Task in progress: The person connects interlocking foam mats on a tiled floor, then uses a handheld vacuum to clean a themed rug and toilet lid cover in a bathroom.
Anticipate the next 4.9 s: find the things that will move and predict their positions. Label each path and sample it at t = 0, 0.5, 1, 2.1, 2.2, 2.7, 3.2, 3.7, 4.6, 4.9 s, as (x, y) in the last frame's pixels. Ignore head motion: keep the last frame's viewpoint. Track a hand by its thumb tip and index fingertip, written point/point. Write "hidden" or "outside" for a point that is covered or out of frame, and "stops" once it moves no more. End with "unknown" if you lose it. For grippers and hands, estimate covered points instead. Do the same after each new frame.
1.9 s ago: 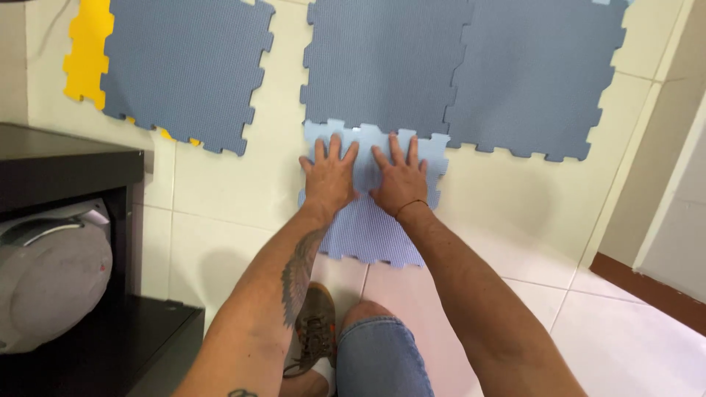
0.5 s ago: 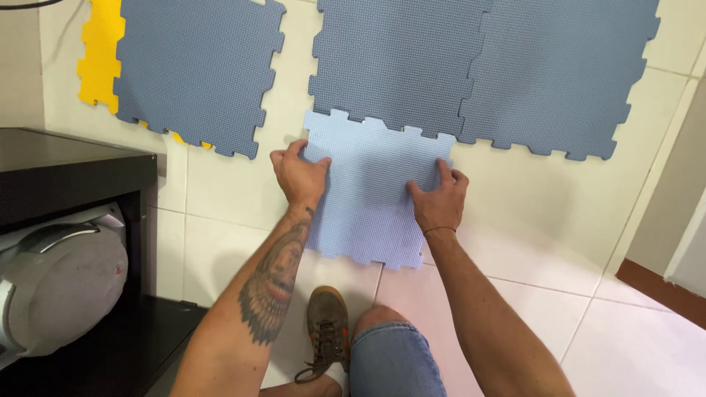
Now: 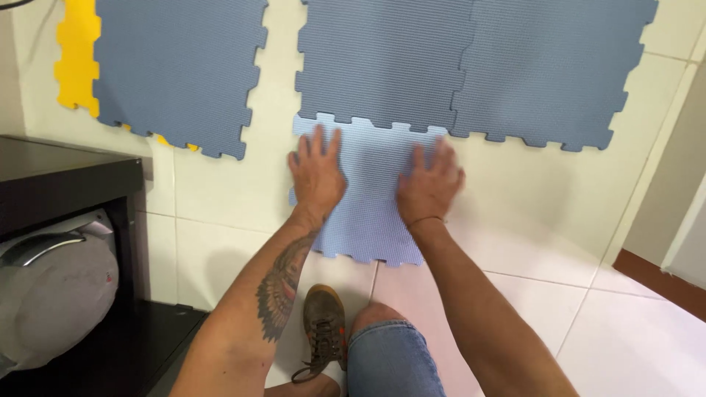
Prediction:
light blue foam mat: (370, 189) (359, 172) stops
dark blue foam mat: (179, 68) (179, 68) (179, 68) (196, 40) (186, 41) (354, 166) (506, 202) (508, 194) (500, 195) (500, 195)
left hand: (331, 166)/(329, 130) (378, 232)/(383, 177) (364, 209)/(378, 174) (252, 108)/(248, 120) (240, 116)/(235, 114) (312, 239)/(309, 232) (438, 211)/(456, 166) (437, 203)/(463, 154) (446, 165)/(471, 131) (438, 167)/(475, 126)
right hand: (401, 178)/(421, 149) (443, 163)/(469, 114) (441, 145)/(450, 103) (335, 214)/(324, 159) (341, 203)/(325, 155) (475, 164)/(449, 165) (547, 240)/(554, 228) (531, 228)/(573, 216) (501, 175)/(538, 134) (536, 141)/(604, 97)

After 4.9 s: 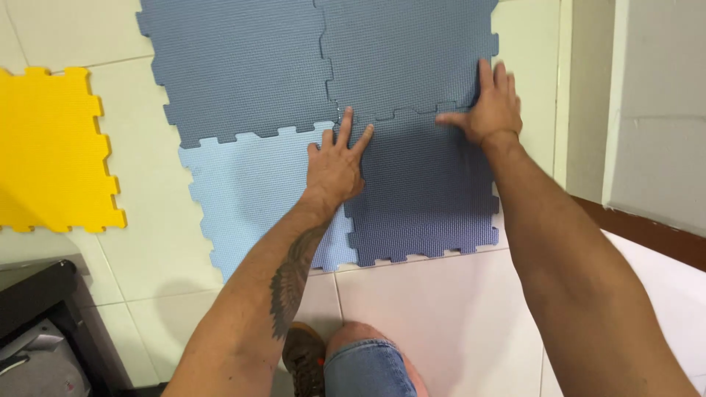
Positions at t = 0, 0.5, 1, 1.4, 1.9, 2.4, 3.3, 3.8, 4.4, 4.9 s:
yellow foam mat: (46, 150) (46, 150) (46, 150) (46, 150) (46, 150) (46, 150) (76, 161) (161, 254) (351, 292) (371, 322)
left hand: (351, 179)/(372, 129) (354, 180)/(366, 130) (356, 179)/(355, 125) (313, 163)/(289, 111) (280, 157)/(241, 103) (274, 157)/(247, 110) (146, 234)/(149, 235) (180, 362)/(177, 346) (268, 347)/(257, 344) (347, 392)/(330, 347)
right hand: (437, 124)/(486, 61) (448, 140)/(480, 79) (379, 164)/(399, 111) (350, 174)/(344, 103) (370, 142)/(385, 69) (311, 150)/(308, 88) (280, 187)/(264, 113) (260, 166)/(286, 132) (409, 283)/(415, 261) (421, 324)/(428, 303)

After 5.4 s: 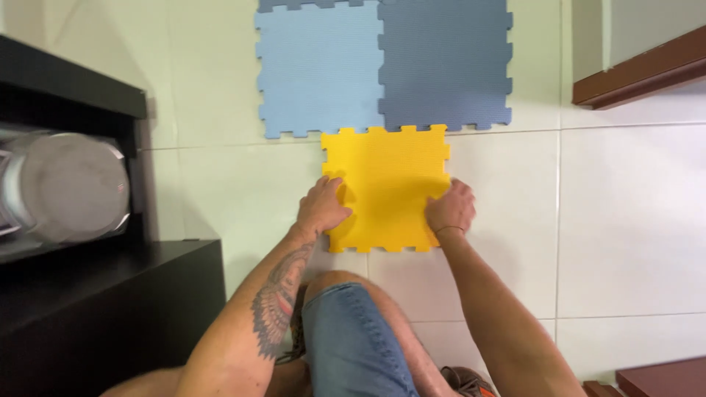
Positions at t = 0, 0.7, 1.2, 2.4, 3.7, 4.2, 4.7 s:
yellow foam mat: (386, 189) (379, 194) (381, 251) stops
left hand: (348, 211)/(337, 178) (356, 191)/(358, 147) (317, 166)/(316, 126) (320, 216)/(324, 187) outside unknown
right hand: (428, 197)/(454, 181) (385, 178)/(393, 141) (416, 148)/(424, 109) (441, 211)/(440, 176) unknown

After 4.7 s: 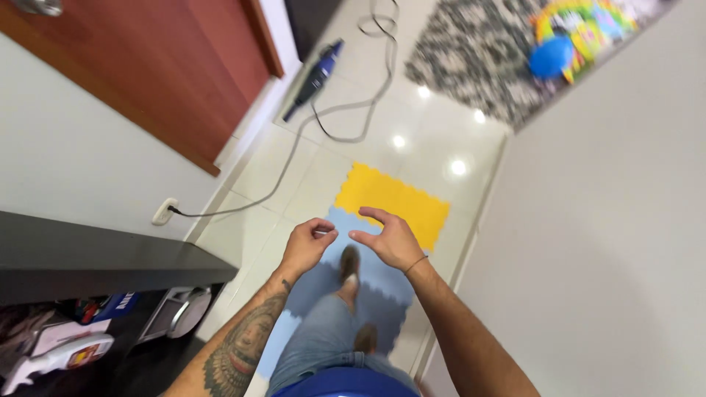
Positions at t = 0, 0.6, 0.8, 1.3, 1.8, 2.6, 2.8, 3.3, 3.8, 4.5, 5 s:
reddish wooden door: (165, 72) (165, 72) (165, 72) (165, 72) outside outside (234, 56) stops
left hand: (333, 234)/(331, 230) (294, 49)/(293, 51) (226, 43)/(222, 46) (168, 48)/(164, 48) (139, 38)/(140, 42) (138, 16)/(138, 21) (111, 9)/(108, 15) outside outside outside (315, 42)/(308, 53)
right hand: (353, 234)/(364, 212) (310, 31)/(301, 7) outside outside outside outside outside outside outside (125, 14)/(123, 19) outside

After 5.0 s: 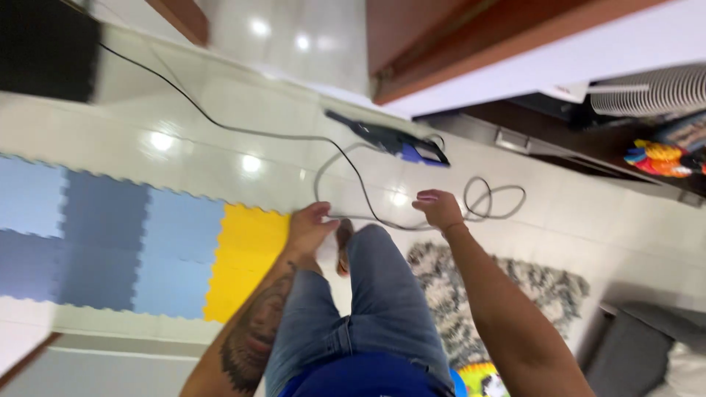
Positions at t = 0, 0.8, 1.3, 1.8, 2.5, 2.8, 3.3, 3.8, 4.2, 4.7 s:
blue and black handheld vacuum: (395, 141) (391, 142) (373, 187) (275, 225) (182, 218) (177, 221) (202, 236) (209, 267) (209, 254) (220, 237)
left hand: (338, 221)/(330, 204) (367, 232)/(358, 225) (384, 263)/(373, 257) (332, 290)/(324, 287) (249, 300)/(246, 297) (235, 303)/(233, 301) (247, 309)/(245, 307) (253, 320)/(251, 317) (234, 321)/(232, 319) (257, 310)/(256, 307)
right hand: (414, 202)/(418, 194) (415, 171)/(423, 161) (401, 217)/(405, 210) (298, 235)/(308, 235) (196, 232)/(213, 234) (192, 233)/(215, 238) (221, 253)/(239, 255) (227, 278)/(244, 275) (227, 267)/(248, 270) (237, 251)/(256, 255)

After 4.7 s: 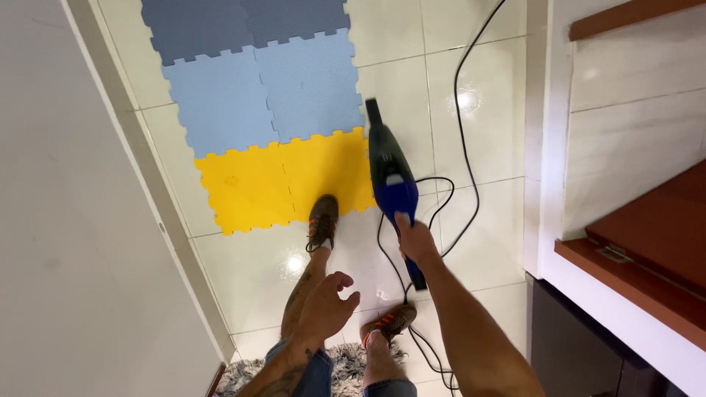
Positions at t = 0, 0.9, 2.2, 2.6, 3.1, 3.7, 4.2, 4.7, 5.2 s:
blue and black handheld vacuum: (393, 179) (423, 207) (456, 254) (456, 261) (408, 212) (433, 230) (443, 243) (437, 206) (444, 167)
left hand: (358, 296)/(349, 284) (380, 317)/(371, 305) (410, 355)/(399, 339) (422, 371)/(412, 354) (373, 338)/(364, 328) (390, 343)/(380, 330) (393, 350)/(383, 335) (355, 256)/(343, 240) (341, 239)/(332, 231)
right hand: (397, 215)/(401, 240) (426, 244)/(432, 271) (456, 280)/(463, 309) (457, 291)/(464, 318) (411, 241)/(417, 265) (432, 259)/(436, 283) (446, 274)/(451, 302) (444, 233)/(461, 274) (446, 202)/(456, 242)

